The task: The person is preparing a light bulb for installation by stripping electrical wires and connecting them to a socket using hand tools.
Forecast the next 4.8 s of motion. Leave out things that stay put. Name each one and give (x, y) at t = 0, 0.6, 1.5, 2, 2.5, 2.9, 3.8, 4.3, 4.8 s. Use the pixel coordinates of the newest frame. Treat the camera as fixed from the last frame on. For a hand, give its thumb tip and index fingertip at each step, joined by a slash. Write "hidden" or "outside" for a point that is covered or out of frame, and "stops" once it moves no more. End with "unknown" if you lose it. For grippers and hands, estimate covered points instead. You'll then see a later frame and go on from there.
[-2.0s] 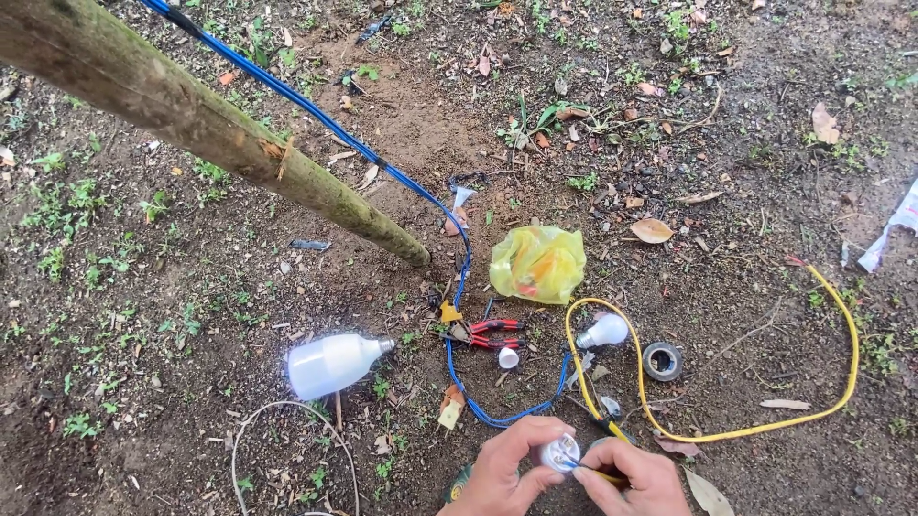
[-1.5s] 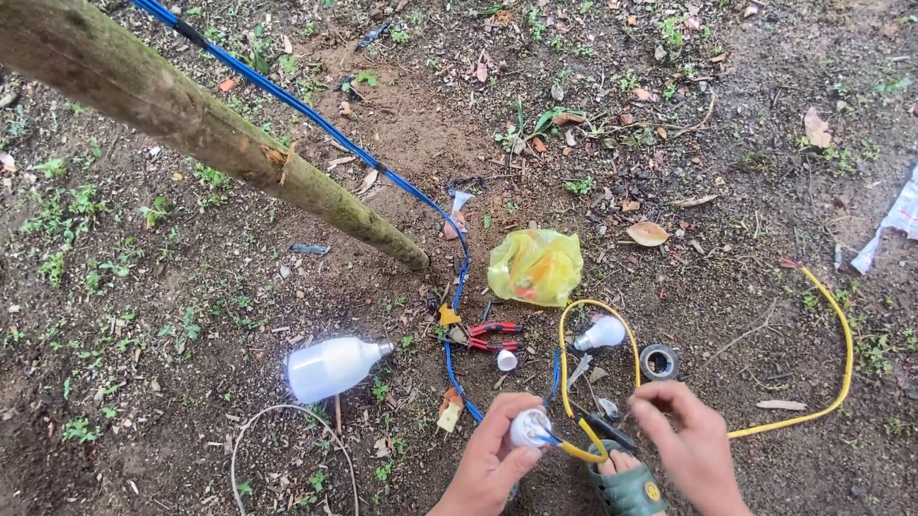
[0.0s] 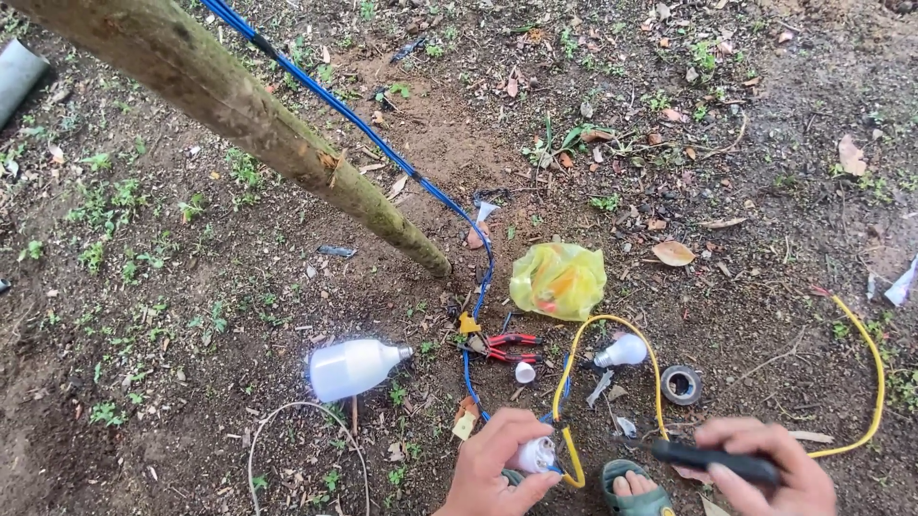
white bulb socket: (535, 454) (550, 461) (551, 464) (551, 466) (544, 467) (542, 468) (535, 456) stops
black-handled screwdriver: (710, 459) (659, 500) (649, 494) (638, 494) (619, 496) (611, 505) (601, 489) (587, 492) (594, 487)
left hand: (557, 473)/(551, 433) (571, 481)/(568, 436) (569, 483)/(568, 444) (568, 488)/(569, 446) (564, 493)/(561, 452) (560, 491)/(556, 457) (545, 472)/(547, 440) stops
right hand: (707, 466)/(720, 453) outside/(696, 501) (667, 512)/(664, 490) (652, 498)/(656, 483) (645, 512)/(629, 473) outside/(614, 487) (602, 508)/(588, 474) (597, 508)/(572, 488) (592, 503)/(580, 465)

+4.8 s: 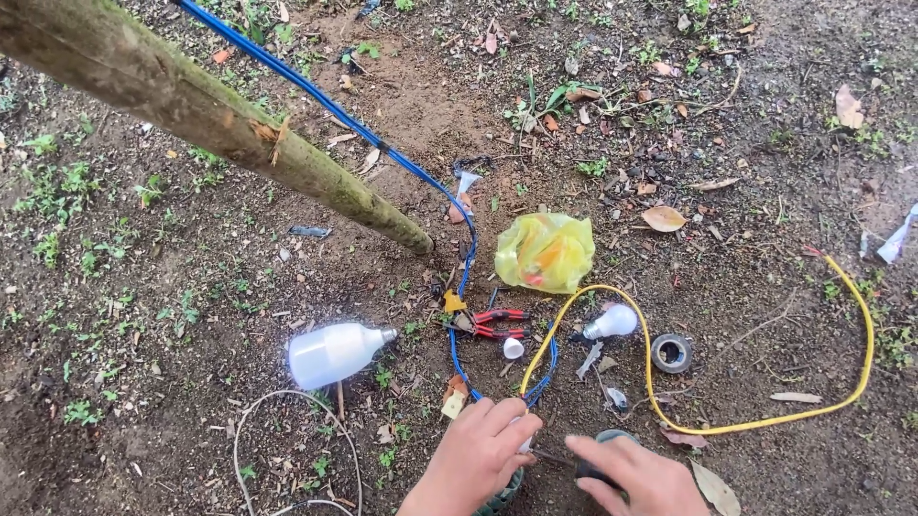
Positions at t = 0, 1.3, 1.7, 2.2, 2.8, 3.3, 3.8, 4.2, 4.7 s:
white bulb socket: (525, 443) (533, 445) (534, 445) (536, 444) (535, 461) (535, 489) (536, 493) (533, 476) (544, 463)
black-handled screwdriver: (585, 467) (581, 445) (584, 441) (584, 438) (585, 448) (575, 454) (577, 456) (586, 456) (591, 456)
left hand: (533, 453)/(534, 424) (560, 467)/(546, 430) (561, 469)/(547, 434) (561, 466)/(545, 435) (539, 442)/(546, 429) (547, 461)/(545, 460) (537, 457)/(539, 466) (494, 412)/(489, 441) (559, 492)/(563, 448)
right hand: (583, 480)/(570, 443) (560, 462)/(559, 452) (558, 458)/(562, 467) (559, 453)/(558, 455) (559, 457)/(562, 458) (556, 468)/(556, 458) (558, 475)/(563, 470) (561, 470)/(569, 471) (564, 470)/(572, 470)

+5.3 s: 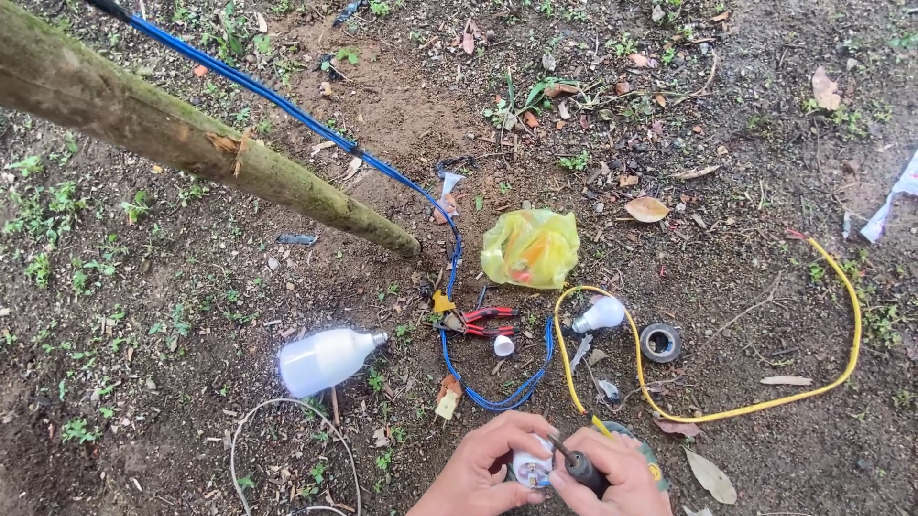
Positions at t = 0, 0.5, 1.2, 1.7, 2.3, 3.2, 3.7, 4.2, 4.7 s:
white bulb socket: (532, 466) (530, 469) (530, 467) (533, 474) (531, 472) (534, 475) (517, 454) (514, 478) (546, 483)
left hand: (544, 495)/(544, 458) (540, 491)/(547, 461) (546, 487)/(552, 451) (528, 490)/(542, 457) (536, 484)/(554, 453) (531, 486)/(551, 451) (540, 479)/(542, 452) (522, 510)/(536, 488) (550, 503)/(561, 483)
right hand: (550, 473)/(564, 475) (547, 475)/(562, 474) (547, 472)/(561, 472) (550, 476)/(560, 471) (550, 475)/(558, 471) (560, 473)/(556, 463) (558, 465)/(558, 456) (563, 478)/(562, 445) (549, 475)/(567, 460)

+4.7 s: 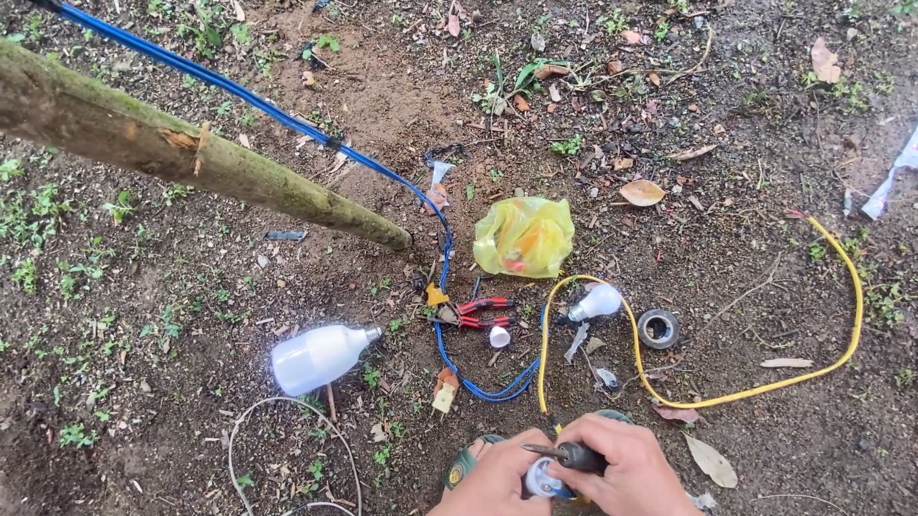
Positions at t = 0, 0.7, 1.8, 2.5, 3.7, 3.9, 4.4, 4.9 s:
white bulb socket: (544, 477) (545, 469) (521, 439) (518, 457) (517, 467) stops
black-handled screwdriver: (571, 456) (580, 445) (598, 425) (575, 449) (554, 465) (549, 464) (555, 471) (556, 474)
left hand: (548, 498)/(559, 478) (537, 487)/(559, 434) (545, 458)/(539, 430) (530, 456)/(535, 440) (527, 464)/(530, 451) (520, 463)/(532, 449) (524, 462)/(535, 450) (535, 465)/(536, 453)
right hand: (547, 469)/(564, 454) (563, 465)/(567, 445) (568, 437)/(557, 430) (543, 456)/(561, 469) (537, 469)/(549, 464) (533, 470)/(559, 477) (541, 470)/(561, 477) (542, 471)/(551, 472)

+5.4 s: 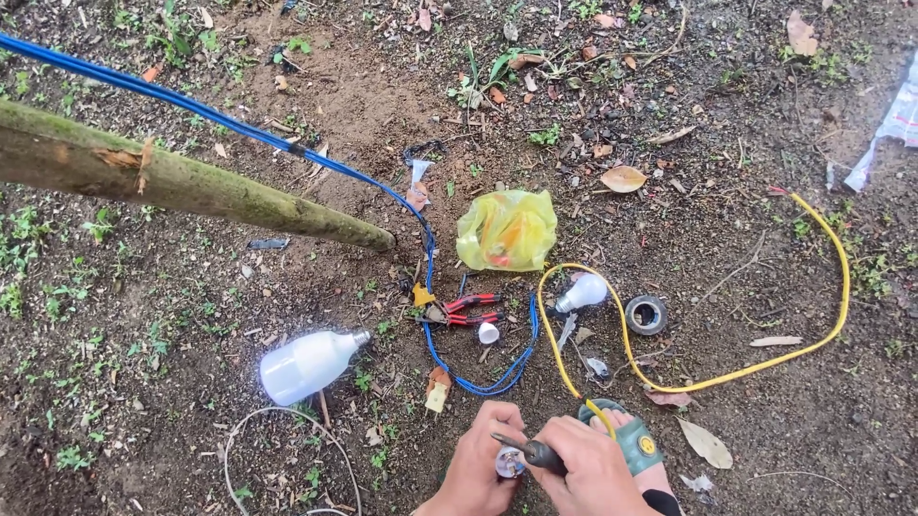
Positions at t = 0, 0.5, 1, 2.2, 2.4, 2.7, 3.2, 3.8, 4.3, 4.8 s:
white bulb socket: (509, 462) (514, 471) (513, 473) (513, 454) (511, 446) (518, 459) (489, 432) (494, 445) (502, 450) (510, 455)
black-handled screwdriver: (535, 451) (538, 454) (543, 468) (551, 416) (555, 412) (559, 415) hidden hidden hidden (598, 454)
left hand: (516, 462)/(520, 444) (508, 474)/(519, 450) (522, 472)/(526, 454) (536, 471)/(523, 445) (540, 461)/(527, 430) (543, 460)/(526, 434) (518, 441)/(509, 423) (514, 462)/(517, 439) (530, 467)/(525, 446) (533, 462)/(523, 442)
right hand: (526, 458)/(550, 461) (528, 472)/(552, 469) (526, 470)/(549, 472) (530, 435)/(538, 435) (530, 430)/(535, 430) (528, 432)/(536, 435) (598, 442)/(593, 418) (598, 435)/(592, 417) (601, 437)/(594, 416) (614, 471)/(593, 427)

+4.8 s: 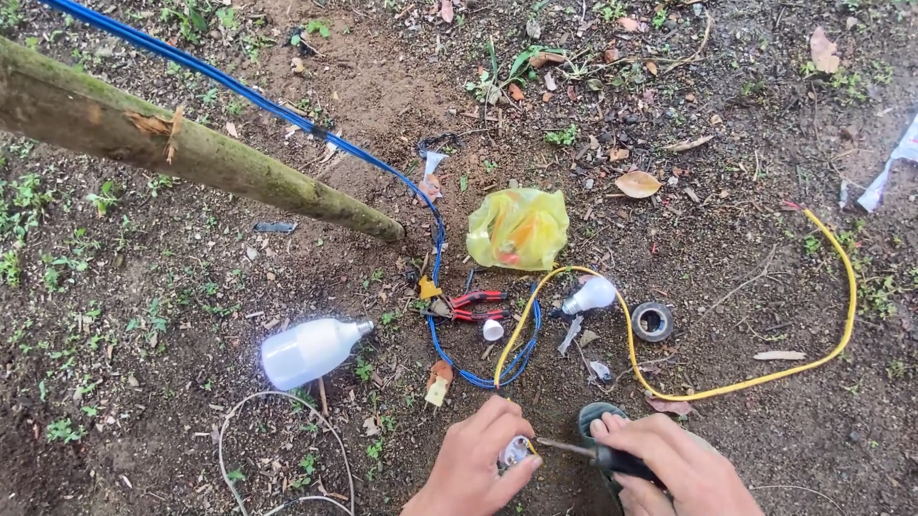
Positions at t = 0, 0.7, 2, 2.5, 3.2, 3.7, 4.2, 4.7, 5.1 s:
white bulb socket: (515, 451) (512, 449) (506, 452) (493, 449) (497, 458) stops
black-handled screwdriver: (602, 456) (591, 456) (576, 456) (562, 458) stops
left hand: (539, 460)/(529, 439) (534, 454)/(524, 434) (526, 461)/(513, 443) (512, 458)/(502, 440) (513, 468)/(503, 445) (514, 461)/(502, 444) stops
right hand: (617, 474)/(599, 429) (613, 477)/(593, 430) (598, 475)/(592, 454) (574, 475)/(573, 448) (577, 489)/(569, 443) (585, 480)/(575, 451) (576, 475)/(579, 450) (571, 477)/(569, 452) (572, 476)/(571, 447)

